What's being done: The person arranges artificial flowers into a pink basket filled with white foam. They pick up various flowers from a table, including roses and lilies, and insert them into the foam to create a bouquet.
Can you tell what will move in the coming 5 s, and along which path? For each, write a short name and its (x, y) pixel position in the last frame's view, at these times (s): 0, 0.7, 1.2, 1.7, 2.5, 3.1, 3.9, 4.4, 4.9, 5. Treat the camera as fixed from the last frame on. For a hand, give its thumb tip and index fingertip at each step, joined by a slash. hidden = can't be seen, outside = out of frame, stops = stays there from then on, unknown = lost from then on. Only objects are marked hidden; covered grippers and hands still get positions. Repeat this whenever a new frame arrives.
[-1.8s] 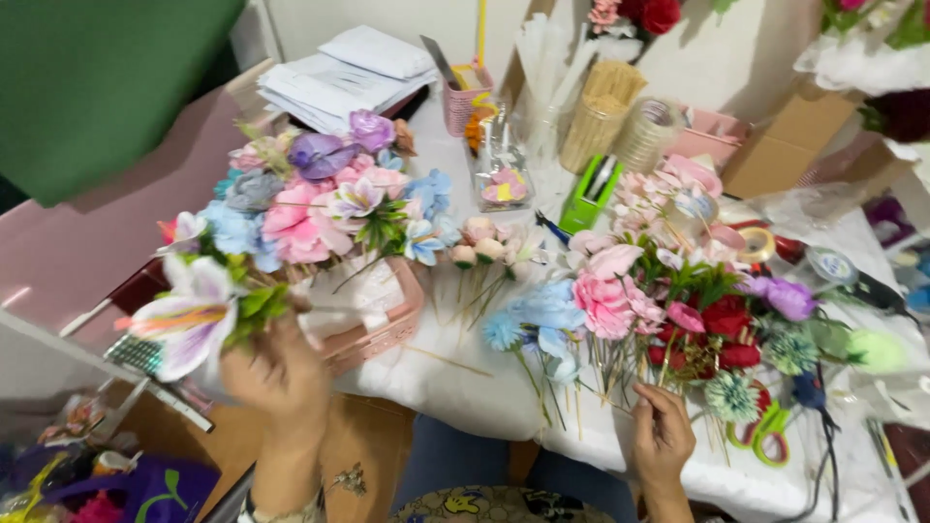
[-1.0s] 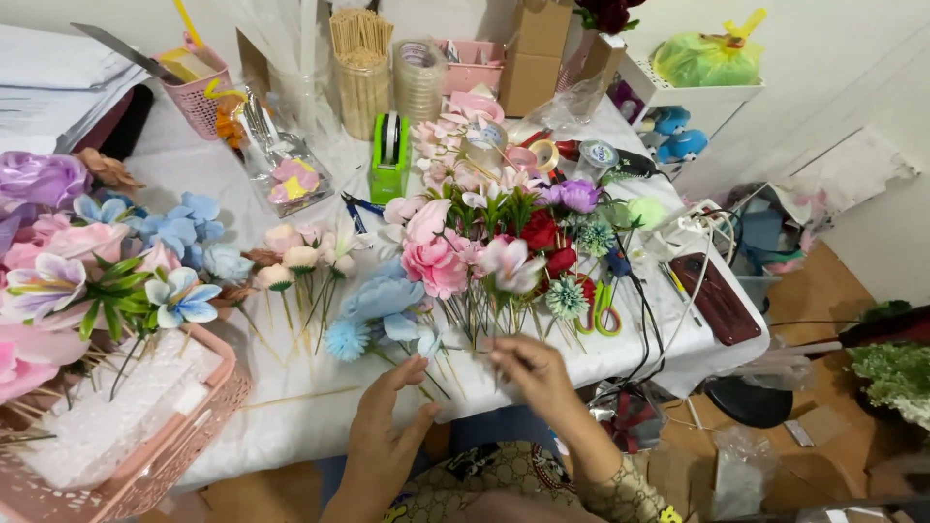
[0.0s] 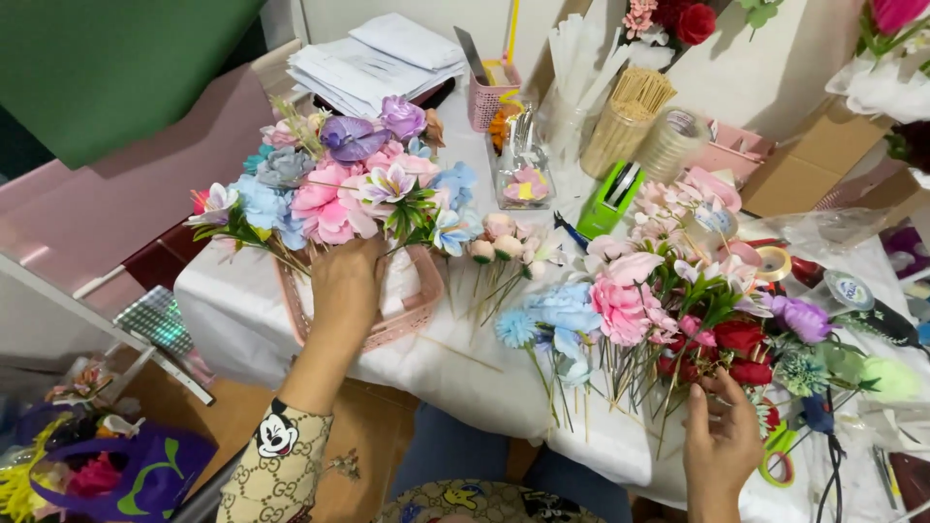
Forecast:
blue and white lily sprig: (452, 230) (558, 320) (665, 298) (697, 277) stops
purple and white lily sprig: (387, 185) (387, 185) (387, 185) (387, 185) (397, 171) (403, 176) (391, 195) (342, 217) (307, 283) (308, 310)
pale pink rosebud stem: (436, 203) (436, 203) (436, 203) (436, 203) (436, 203) (430, 198) (446, 214) (431, 236) (442, 253) (469, 282)
left hand: (382, 255)/(384, 249) (567, 399)/(572, 393) (593, 430)/(592, 370) (447, 356)/(459, 344) (403, 216)/(388, 198) (411, 204)/(391, 213) (381, 226)/(385, 228) (361, 236)/(355, 234) (354, 283)/(347, 297) (353, 297)/(346, 320)
right hand: (700, 391)/(724, 371) (588, 430)/(587, 406) (632, 414)/(625, 405) (659, 376)/(674, 365) (627, 399)/(627, 390) (617, 399)/(615, 395) (616, 403)/(616, 392) (459, 317)/(478, 270) (474, 307)/(475, 283) (453, 328)/(461, 305)

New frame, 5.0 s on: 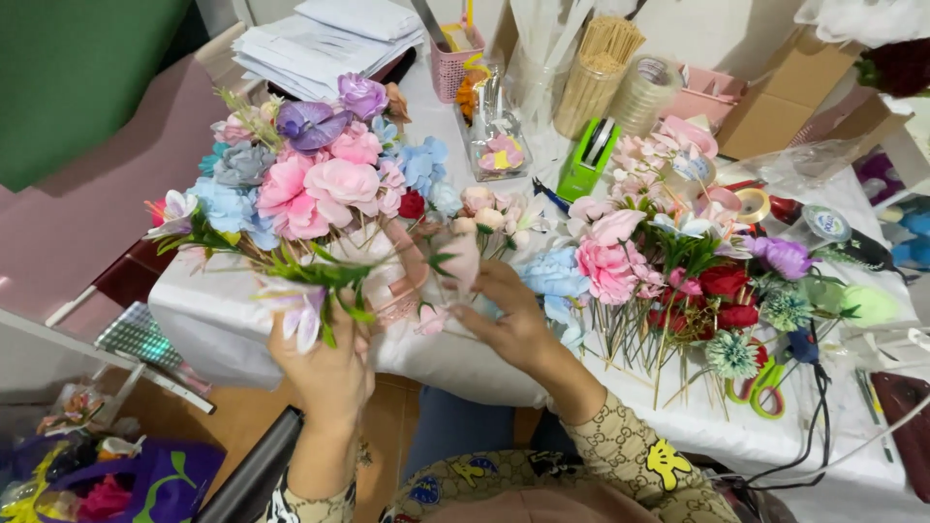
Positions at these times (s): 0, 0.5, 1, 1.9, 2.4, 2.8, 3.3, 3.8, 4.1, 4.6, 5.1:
purple and white lily sprig: (296, 309) (477, 363) (511, 365) (526, 394) (515, 448) (559, 406) (699, 386) (793, 345) (782, 256) (788, 265) (788, 265)
pale pink rosebud stem: (458, 260) (606, 379) (633, 385) (744, 363) (628, 236) stops
hot pink flower stem: (683, 282) (683, 282) (683, 282) (683, 282) (683, 282) (683, 282) (683, 282) (683, 282) (683, 282) (683, 282) (737, 275)
left hand: (342, 290)/(337, 314) (507, 364)/(499, 392) (531, 374)/(525, 394) (546, 407)/(534, 425) (533, 458)/(518, 479) (569, 425)/(563, 427) (694, 415)/(683, 408) (699, 415)/(688, 367) (650, 416)/(656, 403) (596, 407)/(602, 399) (678, 343)/(667, 333)
right hand: (447, 308)/(453, 284) (574, 364)/(604, 303) (607, 386)/(621, 350) (662, 388)/(673, 387) (629, 294)/(619, 278) (648, 331)/(650, 313) (688, 460)/(676, 444) (741, 427)/(745, 406) (765, 332)/(771, 313) (725, 305)/(729, 298) (674, 279)/(675, 279)

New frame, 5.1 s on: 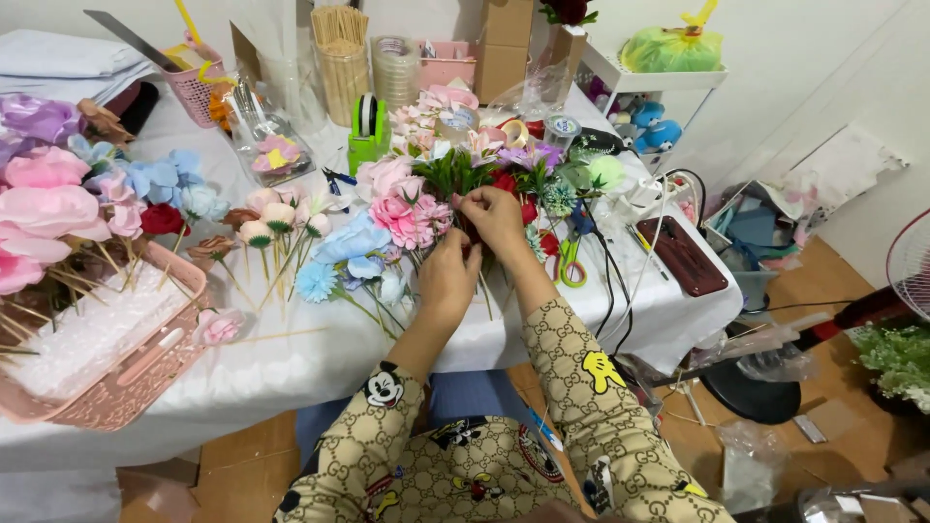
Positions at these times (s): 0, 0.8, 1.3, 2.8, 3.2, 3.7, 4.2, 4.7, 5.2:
hot pink flower stem: (495, 174) (552, 124) (512, 142) (478, 164) (474, 161) (466, 161) (469, 165) (434, 155) (436, 154)
white lily sprig with green leaves: (462, 170) (607, 92) (535, 102) hidden (577, 167) stops
left hand: (475, 250)/(466, 246) (459, 244)/(450, 245) (459, 244)/(450, 244) (487, 246)/(486, 243) (527, 259)/(515, 240) (451, 261)/(446, 256) (450, 253)/(446, 260) (441, 247)/(439, 252) (442, 248)/(439, 253)
right hand: (456, 201)/(460, 203) (573, 130)/(573, 139) (531, 144)/(525, 151) (523, 244)/(520, 234) (566, 247)/(566, 240) (586, 241)/(586, 232) (464, 239)/(460, 237) (454, 231)/(455, 229) (452, 237)/(456, 222)

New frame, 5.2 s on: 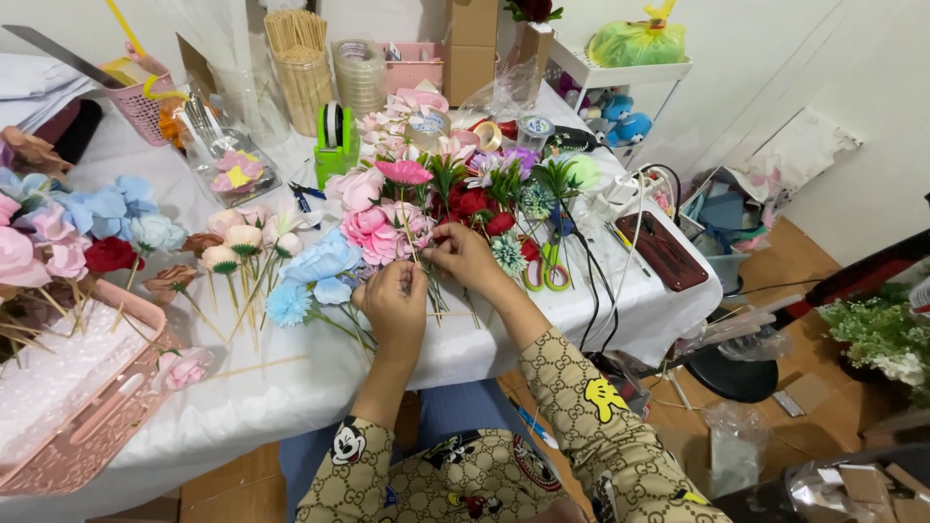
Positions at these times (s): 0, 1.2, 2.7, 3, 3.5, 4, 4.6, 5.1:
small open pink rose: (183, 368) (183, 368) (183, 368) (183, 368) (183, 368) (33, 301) (333, 419) (366, 423)
hot pink flower stem: (404, 171) (414, 165) (397, 195) stops
white and pink lily sprig: (446, 166) (506, 89) (486, 181) stops
left hand: (417, 270)/(415, 275) (427, 266)/(428, 273) outside outside (52, 381)/(90, 344) (10, 343)/(14, 327) (356, 454)/(362, 447) (391, 453)/(398, 460)
right hand: (427, 255)/(430, 239) (507, 169)/(507, 164) (480, 281)/(475, 265) (481, 278)/(477, 262) (484, 276)/(482, 261) (488, 276)/(485, 262) (373, 460)/(359, 464) (412, 470)/(399, 478)

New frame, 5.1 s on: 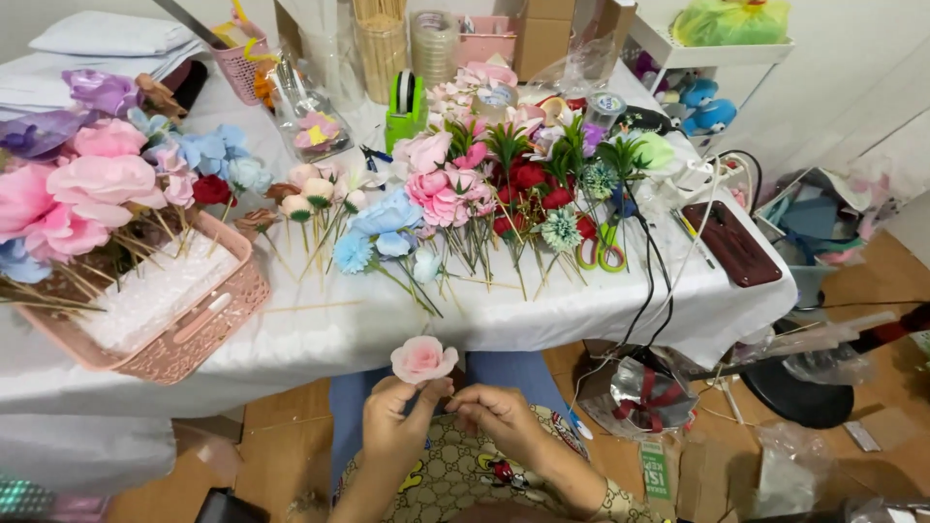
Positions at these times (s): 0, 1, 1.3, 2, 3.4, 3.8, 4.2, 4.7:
small open pink rose: (423, 359) (427, 370) (419, 368) (426, 276) (432, 188) stops
dusty blue rose: (248, 174) (248, 174) (248, 174) (248, 174) (249, 177) (242, 152) (330, 135) (421, 296)
left hand: (447, 382)/(451, 392) (438, 388)/(437, 412) (434, 391)/(441, 396) (432, 393)/(387, 337) (224, 212)/(234, 214) (227, 203)/(229, 204) (333, 204)/(329, 198) (415, 347)/(420, 346)
right hand: (461, 406)/(449, 411) (453, 412)/(441, 416) (456, 416)/(442, 418) (460, 347)/(442, 340) (468, 270)/(458, 261) (471, 268)/(460, 261) (473, 267)/(463, 260) (438, 378)/(426, 359)

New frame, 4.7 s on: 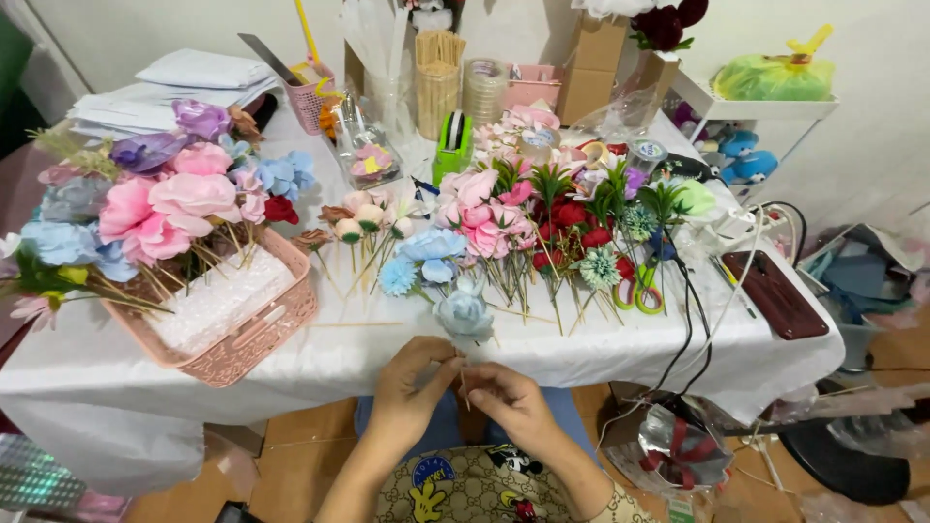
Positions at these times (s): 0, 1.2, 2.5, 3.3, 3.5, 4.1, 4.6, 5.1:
dusty blue rose: (464, 312) (465, 343) (484, 349) (472, 388) (470, 390) (478, 381) (468, 384) (478, 254)
left hand: (456, 360)/(460, 360) (486, 390)/(491, 385) (490, 387)/(492, 393) (485, 405)/(487, 406) (481, 405)/(485, 387) (492, 408)/(494, 414) (478, 404)/(483, 399) (493, 407)/(478, 362)
right hand: (473, 393)/(462, 374) (489, 405)/(490, 403) (495, 403)/(495, 403) (490, 410)/(480, 410) (488, 414)/(478, 412) (494, 414)/(487, 424) (487, 417)/(479, 408) (502, 327)/(502, 301)

